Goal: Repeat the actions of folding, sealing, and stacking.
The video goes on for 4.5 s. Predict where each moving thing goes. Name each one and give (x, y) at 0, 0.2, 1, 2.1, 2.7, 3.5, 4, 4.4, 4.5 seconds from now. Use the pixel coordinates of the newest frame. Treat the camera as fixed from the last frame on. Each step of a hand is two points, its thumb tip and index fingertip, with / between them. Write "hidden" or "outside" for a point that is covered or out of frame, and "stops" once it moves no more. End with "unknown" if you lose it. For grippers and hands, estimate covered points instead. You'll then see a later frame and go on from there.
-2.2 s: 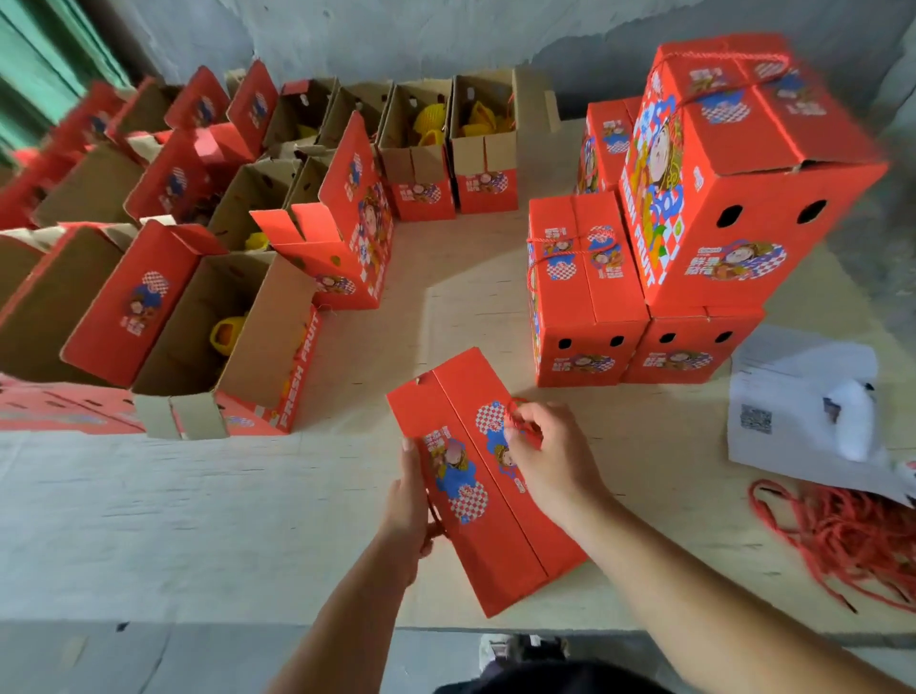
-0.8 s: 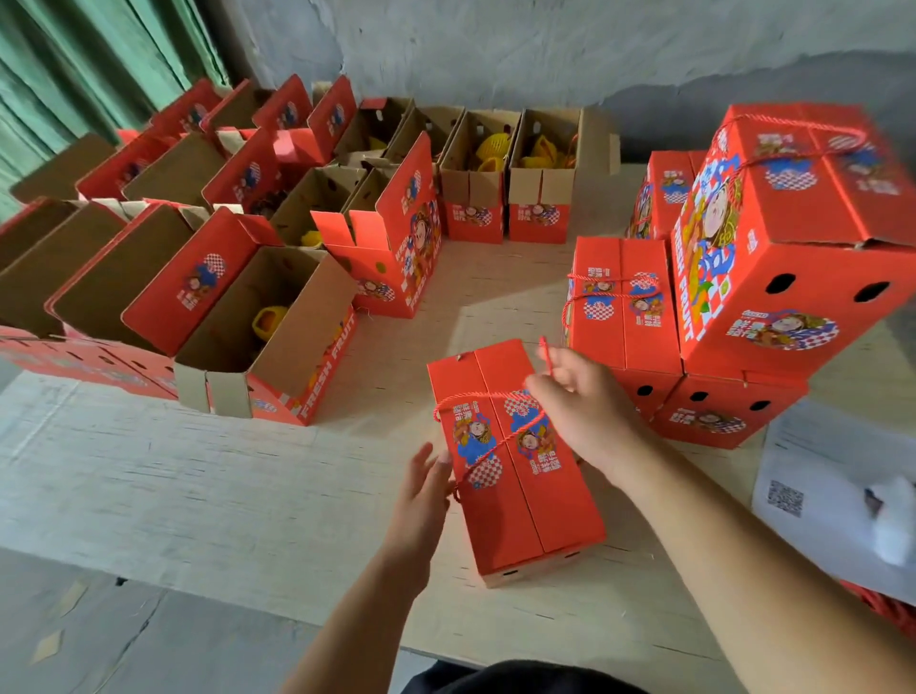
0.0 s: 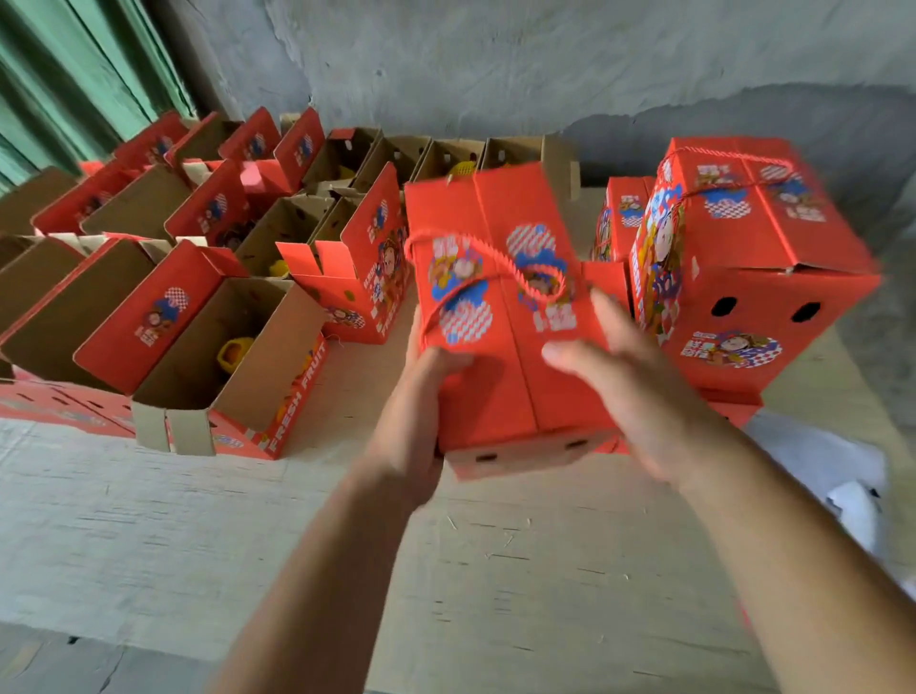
red cardboard fruit box with rope handles: (508, 322) (570, 245) (617, 264) (630, 256) stops
red cardboard fruit box with rope handles: (233, 369) (233, 369) (233, 369) (218, 367) (398, 472) (469, 515) (481, 515) (485, 517) (477, 517)
left hand: (477, 362)/(480, 338) (533, 245)/(533, 240) (577, 246)/(568, 251) (229, 427)/(238, 427) (326, 500)/(345, 500) (326, 482)/(331, 478) (387, 476)/(370, 472) (383, 483)/(388, 432) (380, 485)/(393, 444)
right hand: (544, 349)/(533, 295) (605, 230)/(628, 170) (590, 289)/(593, 234) (272, 407)/(300, 372) (511, 492)/(507, 519) (589, 523)/(614, 508) (618, 517)/(617, 497) (579, 510)/(647, 487) (578, 513)/(593, 470)

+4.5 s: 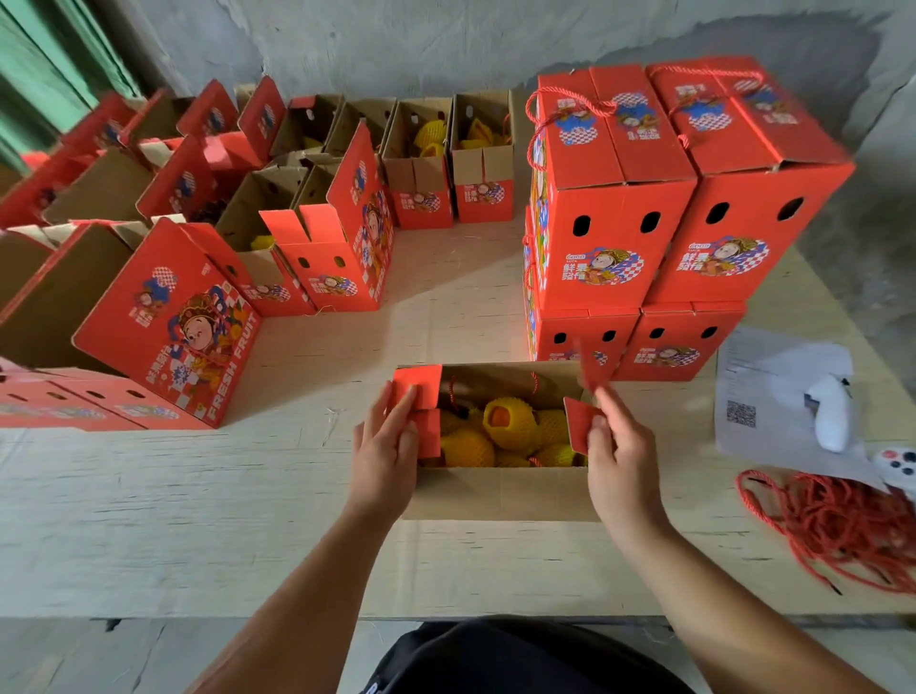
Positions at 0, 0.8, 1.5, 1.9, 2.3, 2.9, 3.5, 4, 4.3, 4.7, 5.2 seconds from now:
left hand: (407, 423)/(412, 386) (416, 378)/(398, 383) (419, 358)/(409, 369) (405, 383)/(395, 365) (373, 386)/(405, 377) (413, 390)/(419, 370) (465, 430)/(441, 362) (464, 413)/(453, 359) (463, 411)/(459, 359) (470, 394)/(451, 356) (477, 412)/(447, 361)
right hand: (596, 421)/(605, 382) (572, 400)/(572, 364) (576, 372)/(607, 337) (582, 394)/(602, 367) (607, 375)/(592, 362) (555, 399)/(556, 364) (519, 421)/(528, 360) (521, 414)/(520, 356) (521, 416)/(517, 358) (543, 396)/(558, 346) (595, 427)/(588, 428)

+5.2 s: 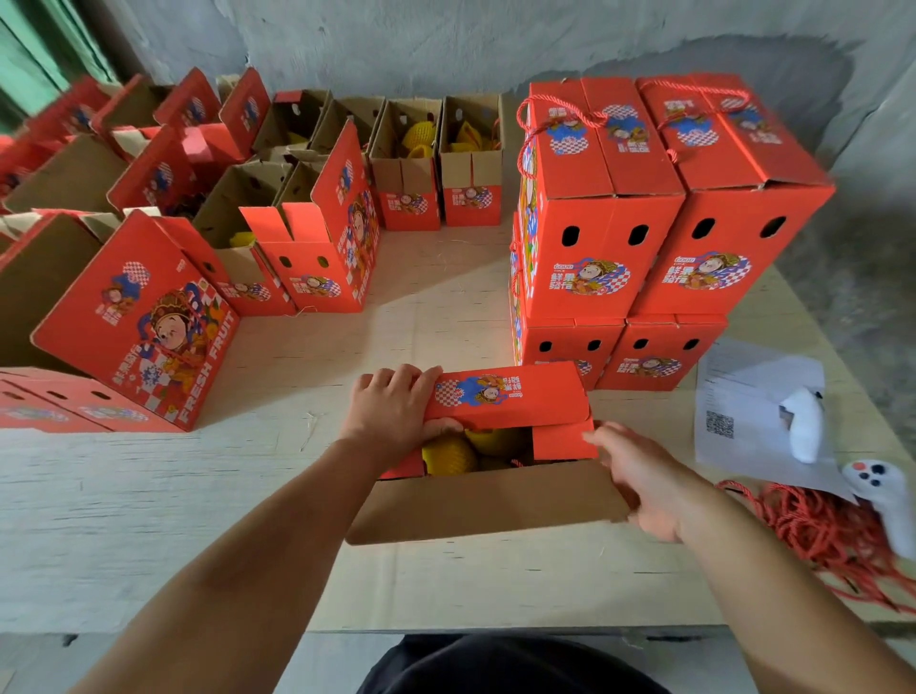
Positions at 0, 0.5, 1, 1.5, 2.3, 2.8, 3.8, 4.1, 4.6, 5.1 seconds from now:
red cardboard fruit box with rope handles: (487, 452) (485, 438) (447, 450) (467, 455) (483, 454) stops
left hand: (461, 421)/(432, 368) (464, 414)/(426, 376) (424, 454)/(367, 409) (411, 428)/(395, 392) (429, 451)/(392, 370) (424, 420)/(392, 373) (437, 419)/(440, 362) (443, 407)/(452, 360) (445, 411)/(460, 366) (453, 431)/(433, 394)
right hand: (579, 438)/(572, 439) (578, 421)/(574, 399) (429, 433)/(472, 386) (460, 452)/(469, 381) (514, 447)/(535, 387) (507, 447)/(521, 382) (509, 447)/(517, 387) (514, 429)/(503, 378) stops

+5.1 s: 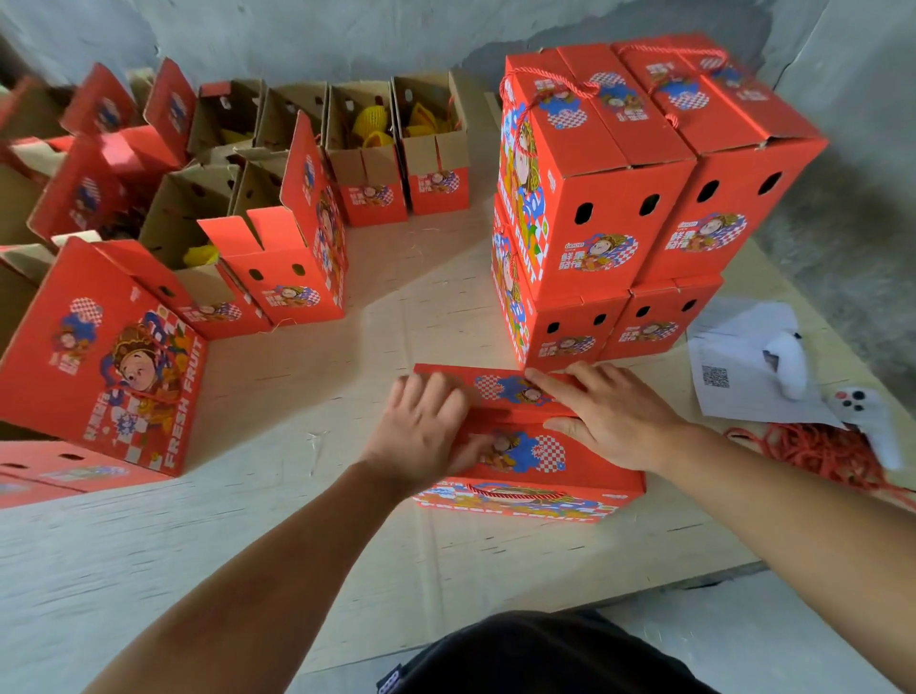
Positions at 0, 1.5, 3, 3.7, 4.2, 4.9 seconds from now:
red cardboard fruit box with rope handles: (522, 444) (518, 440) (517, 439) (525, 438) (535, 441) (544, 431)
left hand: (492, 430)/(462, 394) (480, 421)/(464, 382) (497, 404)/(486, 350) (485, 396)/(488, 354) (484, 433)/(442, 396) (485, 418)/(502, 457)
right hand: (550, 421)/(535, 366) (559, 417)/(537, 367) (552, 501)/(569, 419) (566, 380)/(570, 350) (570, 384)/(607, 382) (577, 405)/(583, 409)

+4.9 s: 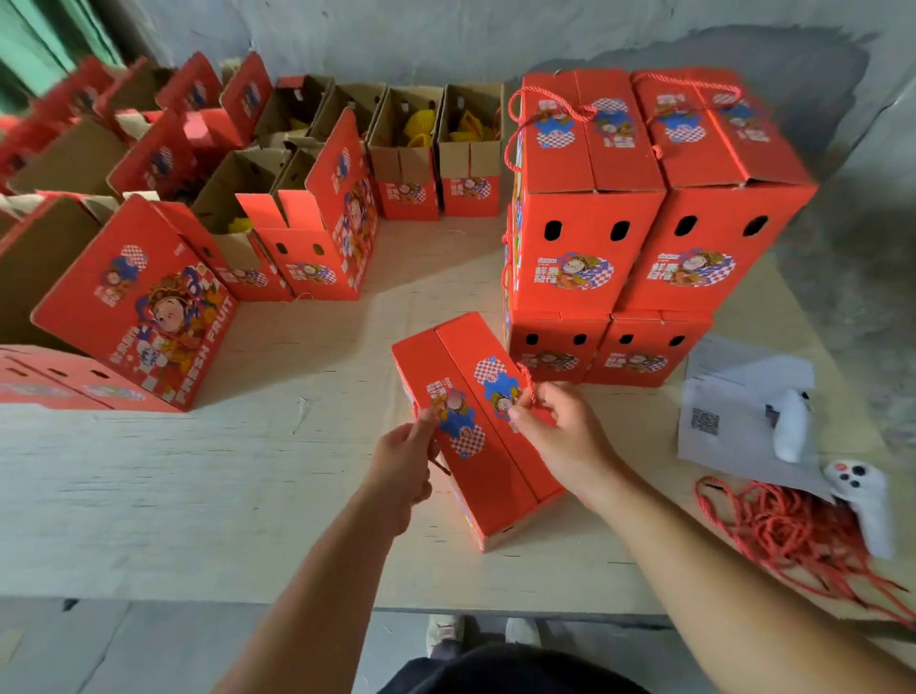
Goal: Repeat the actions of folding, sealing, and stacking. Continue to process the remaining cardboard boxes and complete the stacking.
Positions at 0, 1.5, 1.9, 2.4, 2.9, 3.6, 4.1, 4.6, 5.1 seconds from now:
red cardboard fruit box with rope handles: (479, 429) (474, 423) (463, 424) (464, 364) (464, 325) (472, 281) stops
red cardboard fruit box with rope handles: (315, 217) (315, 217) (315, 217) (315, 217) (315, 217) (315, 217) (315, 217) (316, 216) (328, 238)
left hand: (429, 407)/(438, 446) (403, 393)/(412, 390) (448, 423)/(432, 405) (437, 354)/(436, 318) (446, 386)/(420, 324) (426, 335)/(421, 285) (304, 286)/(308, 251) (268, 241)/(252, 179) (280, 247)/(283, 246)
right hand: (513, 410)/(517, 415) (451, 333)/(461, 363) (492, 413)/(497, 404) (474, 346)/(488, 320) (475, 373)/(464, 328) (448, 345)/(459, 285) (318, 295)/(306, 235) (288, 210)/(290, 206) (325, 248)/(321, 252)

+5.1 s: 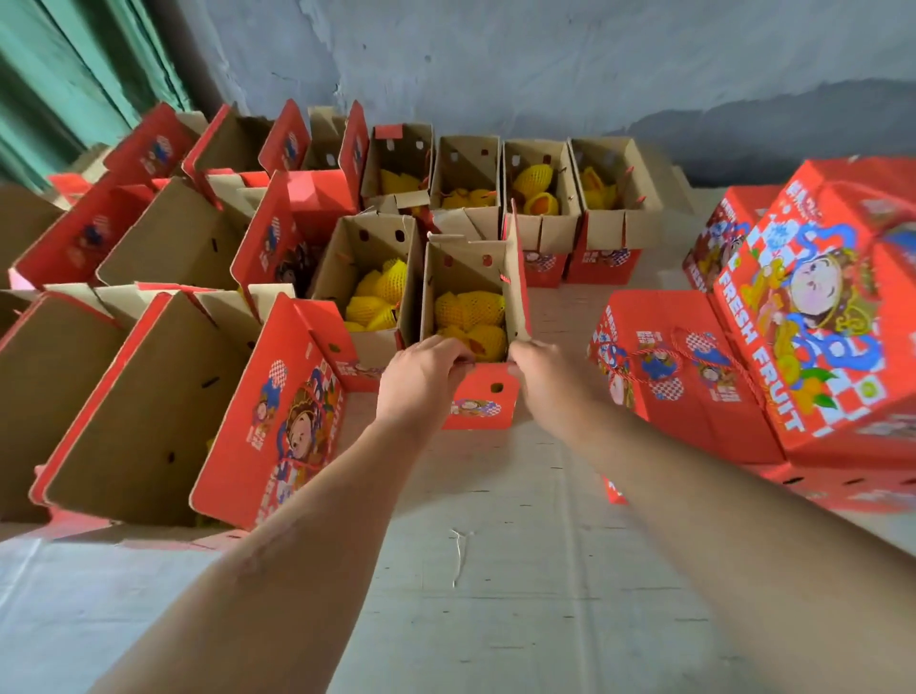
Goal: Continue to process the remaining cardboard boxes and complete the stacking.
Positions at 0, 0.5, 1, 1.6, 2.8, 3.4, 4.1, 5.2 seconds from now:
red cardboard fruit box with rope handles: (474, 326) (568, 495) (665, 613) (609, 588) (624, 616) (621, 613) (646, 619) (643, 635)
left hand: (468, 363)/(468, 360) (747, 625)/(713, 624) (745, 634)/(718, 575) (569, 609)/(510, 562) (666, 661)/(593, 540) (652, 622)/(605, 533) (648, 609)/(611, 538) (648, 613)/(608, 537)
right hand: (528, 365)/(523, 370) (752, 584)/(750, 577) (910, 691)/(880, 617) (759, 616)/(777, 569) (752, 643)/(751, 541) (790, 618)/(787, 577) outside outside/(809, 693)

